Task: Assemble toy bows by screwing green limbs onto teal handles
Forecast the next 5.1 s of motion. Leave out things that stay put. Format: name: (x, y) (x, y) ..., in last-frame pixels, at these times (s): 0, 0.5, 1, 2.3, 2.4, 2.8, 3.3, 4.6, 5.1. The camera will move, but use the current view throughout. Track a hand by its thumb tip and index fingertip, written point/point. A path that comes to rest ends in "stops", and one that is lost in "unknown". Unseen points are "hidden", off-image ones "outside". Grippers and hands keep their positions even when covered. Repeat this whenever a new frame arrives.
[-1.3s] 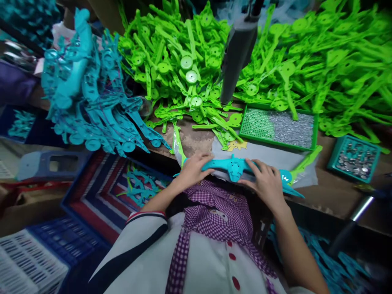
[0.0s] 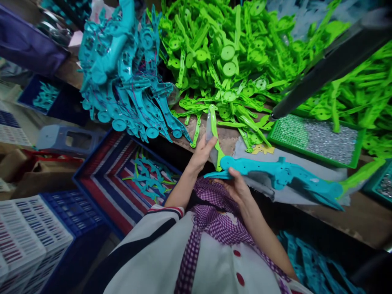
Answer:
teal toy bow with green limbs: (281, 172) (287, 177) (297, 179) (305, 188) (305, 187) (307, 186) (282, 170) (281, 173) (279, 171)
left hand: (218, 135)/(218, 133) (239, 140)/(235, 138) (257, 147)/(252, 127) (240, 207)/(254, 198) (242, 206)/(255, 198) (247, 208)/(260, 202) (223, 176)/(234, 174) (220, 172)/(215, 166) (233, 188)/(228, 188)
right hand: (227, 167)/(226, 166) (232, 183)/(225, 177) (240, 183)/(230, 176) unknown

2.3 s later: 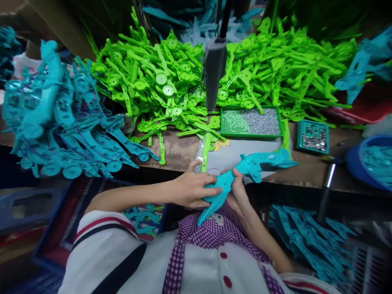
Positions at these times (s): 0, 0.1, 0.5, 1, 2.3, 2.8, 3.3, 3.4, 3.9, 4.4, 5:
teal toy bow with green limbs: (250, 167) (251, 166) (253, 164) (239, 157) (238, 160) (239, 158) (228, 160) (229, 161) (253, 156) (258, 154) (260, 155)
left hand: (212, 204)/(221, 191) (213, 203)/(222, 190) (217, 203)/(226, 192) (197, 182)/(205, 176) (192, 179)/(189, 175) (207, 189)/(206, 190) (211, 193)/(211, 189) (211, 193)/(211, 188) (215, 194)/(216, 183) (218, 192)/(217, 186) (220, 190)/(220, 182)

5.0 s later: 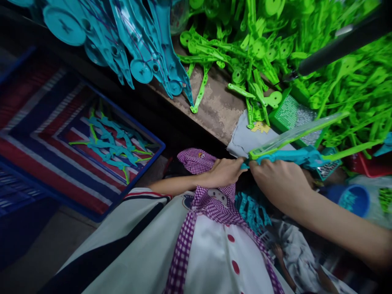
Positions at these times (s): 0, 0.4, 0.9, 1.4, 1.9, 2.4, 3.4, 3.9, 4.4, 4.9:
teal toy bow with green limbs: (299, 158) (296, 153) (298, 154) (297, 152) (271, 150) (277, 150) (280, 154) (282, 159) (292, 154) (295, 149)
thin metal pick: hidden hidden hidden hidden hidden (313, 100) (282, 165) hidden hidden hidden
left hand: (246, 170)/(243, 162) (244, 169)/(240, 164) (249, 170)/(243, 164) (249, 169)/(243, 164) (233, 159)/(230, 149) (223, 151)/(224, 149) (231, 134)/(227, 130) (260, 132)/(250, 131) (233, 131)/(220, 133) (239, 131)/(229, 121)
right hand: (262, 170)/(258, 175) (267, 174)/(266, 175) (265, 159)/(264, 166) (267, 169)/(262, 171) (281, 144)/(278, 139) (314, 120)/(307, 111) (280, 165)/(271, 164) (244, 162)/(233, 165) (251, 161)/(241, 168) (255, 151)/(239, 161)

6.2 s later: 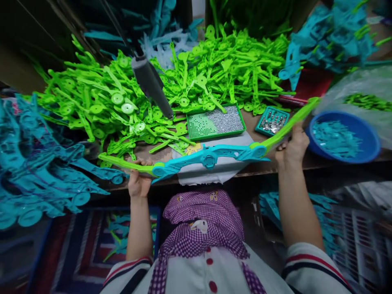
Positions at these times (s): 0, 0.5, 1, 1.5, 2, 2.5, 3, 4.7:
teal toy bow with green limbs: (208, 157) (203, 155) (199, 158) (199, 158) (201, 158) (199, 160) (201, 159) (199, 156)
left hand: (133, 167)/(137, 163) (144, 158)/(117, 156) (210, 159)/(210, 152) (209, 160)/(209, 153) (209, 161)/(209, 154) (208, 160)/(210, 154) (208, 159)/(209, 153) (209, 157)/(208, 152)
right hand: (300, 120)/(292, 133) (278, 129)/(268, 136) (270, 164)/(262, 155) (251, 149)/(251, 154) (247, 148)/(247, 155) (239, 149)/(242, 158) (243, 147)/(248, 151) (227, 139)/(238, 147)

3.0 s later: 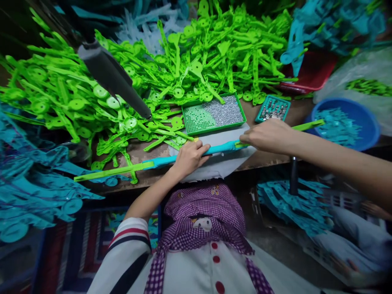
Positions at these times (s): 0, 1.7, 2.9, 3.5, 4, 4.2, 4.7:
left hand: (208, 154)/(209, 147) (209, 152)/(208, 146) (243, 148)/(236, 142) (241, 158)/(235, 149) (247, 152)/(241, 148) (228, 160)/(233, 143) (209, 157)/(217, 146)
right hand: (244, 139)/(250, 143) (227, 131)/(239, 140) (299, 128)/(287, 131) (306, 139)/(296, 146) (299, 115)/(289, 126) (299, 113)/(288, 124) (287, 113)/(273, 123)

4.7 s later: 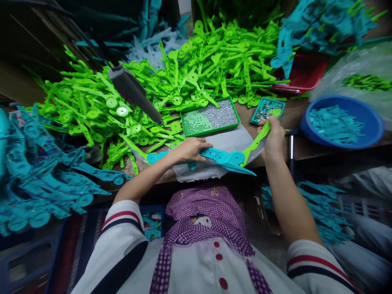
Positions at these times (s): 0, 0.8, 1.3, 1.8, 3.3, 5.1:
teal toy bow with green limbs: (193, 158) (188, 158) (188, 160) (182, 161) (192, 148) (190, 149)
left hand: (204, 157)/(212, 147) (240, 157)/(222, 157) (242, 169)/(219, 159) (237, 169)/(215, 161) (216, 153)/(219, 142) (216, 152)/(223, 147)
right hand: (274, 114)/(263, 124) (259, 105)/(254, 113) (223, 86)/(231, 93) (223, 86)/(224, 97) (257, 141)/(257, 135) unknown

